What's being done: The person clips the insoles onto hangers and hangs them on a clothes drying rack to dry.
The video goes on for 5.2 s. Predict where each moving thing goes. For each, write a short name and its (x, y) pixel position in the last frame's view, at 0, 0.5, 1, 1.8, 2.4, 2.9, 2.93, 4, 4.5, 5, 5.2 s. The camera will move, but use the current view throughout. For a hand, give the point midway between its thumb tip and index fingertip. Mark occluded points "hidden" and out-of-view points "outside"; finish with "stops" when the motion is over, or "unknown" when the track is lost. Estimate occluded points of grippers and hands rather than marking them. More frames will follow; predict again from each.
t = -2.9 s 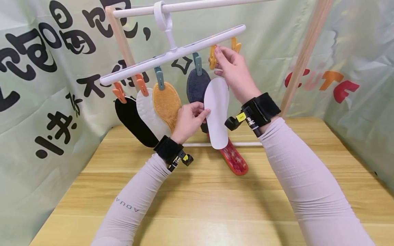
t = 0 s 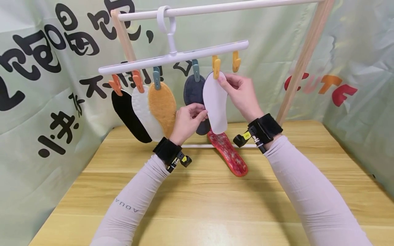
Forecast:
smooth white insole: (215, 103) (218, 97) (218, 93) stops
red patterned insole: (228, 153) (228, 153) (228, 153) (228, 153) (228, 153) (228, 153) (228, 153) (224, 153) (222, 153) (224, 159) (224, 160)
left hand: (211, 111) (211, 119) (211, 126) (210, 134) (210, 139) (210, 142) (210, 142) (210, 143) (209, 144) (212, 145) (214, 146)
right hand: (221, 77) (228, 97) (229, 113) (231, 129) (234, 137) (232, 140) (231, 140) (227, 143) (225, 144) (224, 147) (225, 148)

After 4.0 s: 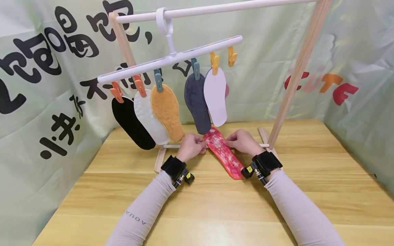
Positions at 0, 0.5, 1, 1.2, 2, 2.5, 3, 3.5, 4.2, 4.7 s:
red patterned insole: (223, 153) (221, 154) (223, 159) (224, 160) (227, 167) (231, 166) (230, 156) (228, 149) (225, 134) (225, 128)
left hand: (210, 143) (209, 144) (212, 145) (214, 146) (218, 149) (219, 149) (222, 146) (222, 141) (220, 127) (222, 121)
right hand: (227, 143) (225, 144) (224, 147) (225, 148) (232, 157) (235, 156) (238, 149) (237, 143) (237, 118) (239, 84)

